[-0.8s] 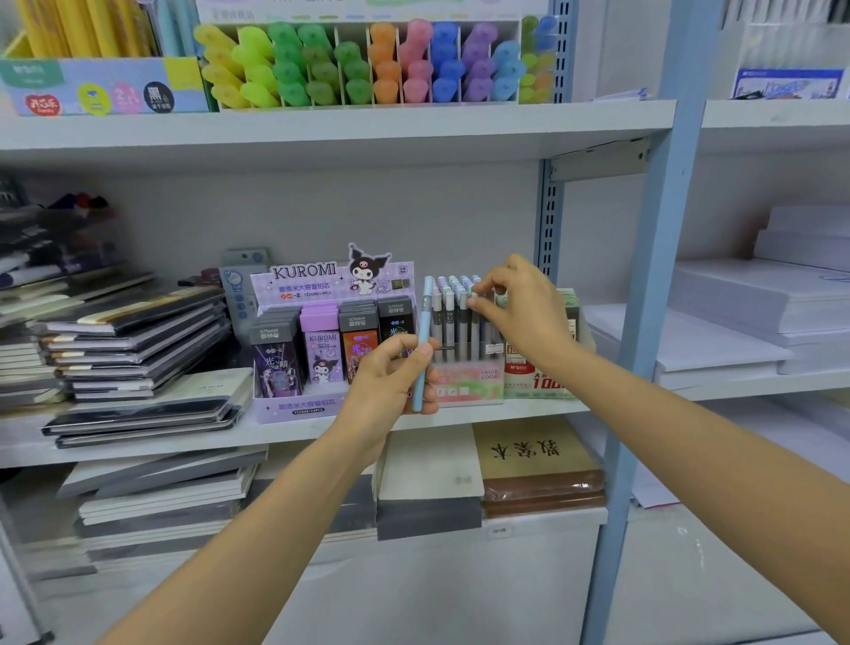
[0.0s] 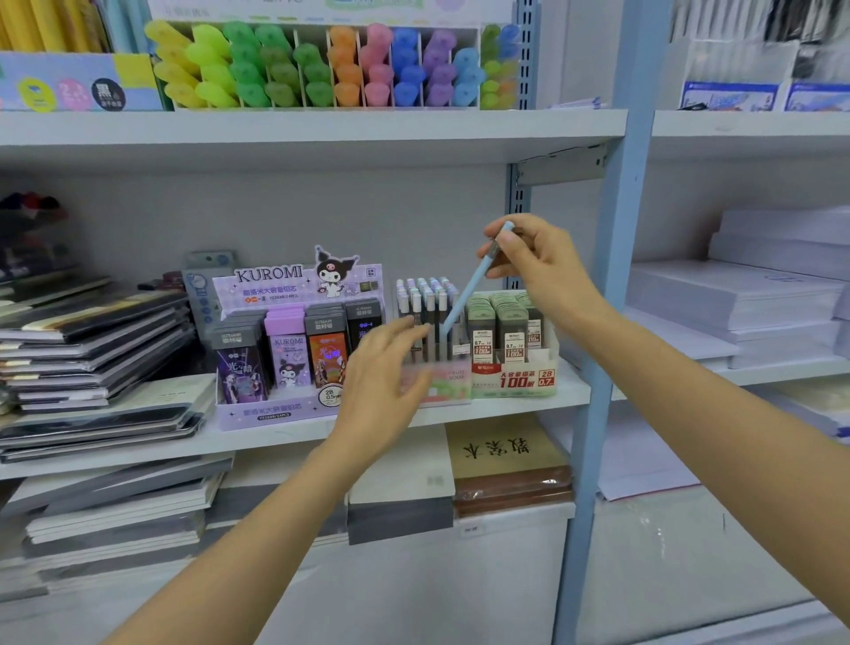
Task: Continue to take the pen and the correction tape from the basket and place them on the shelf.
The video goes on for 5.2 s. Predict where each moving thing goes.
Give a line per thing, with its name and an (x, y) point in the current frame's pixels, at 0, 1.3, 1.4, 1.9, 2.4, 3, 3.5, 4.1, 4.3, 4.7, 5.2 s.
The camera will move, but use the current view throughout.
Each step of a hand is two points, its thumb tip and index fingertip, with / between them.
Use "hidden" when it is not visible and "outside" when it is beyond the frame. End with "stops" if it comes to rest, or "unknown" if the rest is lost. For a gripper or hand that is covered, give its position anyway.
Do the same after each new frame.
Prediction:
light blue pen: (477, 277) (454, 325) stops
left hand: (430, 360)/(427, 318) (431, 394)/(423, 326) (412, 400)/(400, 335) (366, 429)/(363, 380) (422, 407)/(415, 339) (442, 373)/(439, 308) (462, 329)/(442, 272) (405, 302)/(390, 258) (397, 307)/(388, 269) (284, 312)/(266, 272) (260, 334)/(259, 301)
right hand: (503, 237)/(485, 237) (451, 316)/(450, 286) (439, 351)/(435, 314) (427, 372)/(414, 337) (501, 384)/(520, 335) (479, 321)/(478, 288) (464, 326)/(460, 293) (435, 286)/(431, 259) (425, 284)/(423, 270) (347, 299)/(343, 252) (317, 333)/(307, 298)

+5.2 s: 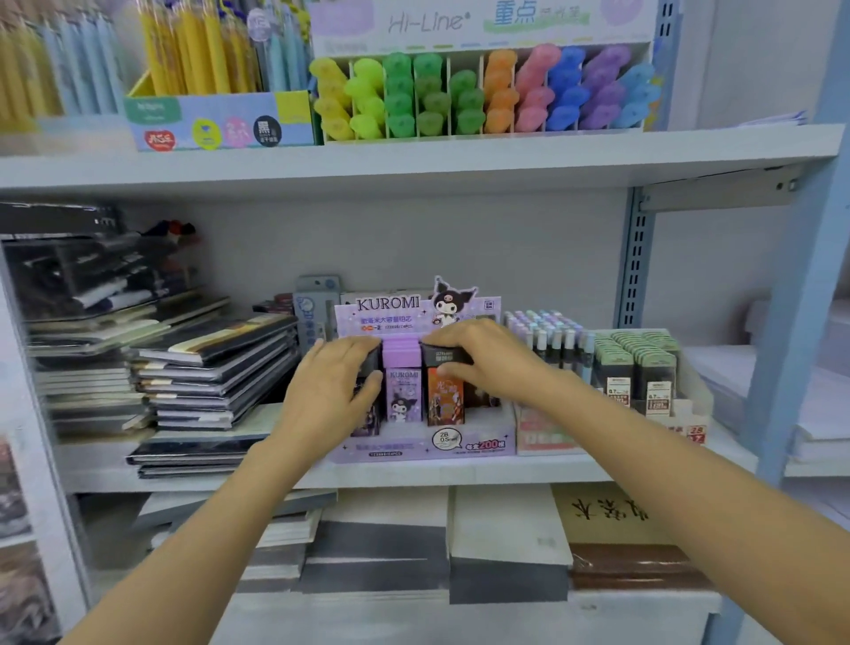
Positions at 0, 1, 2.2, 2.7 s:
left hand: (380, 368)/(378, 333) (377, 353)/(356, 303) (563, 369)/(565, 308) (611, 385)/(598, 330)
right hand: (435, 370)/(423, 331) (440, 358)/(451, 297) (615, 372)/(616, 318) (647, 354)/(643, 321)

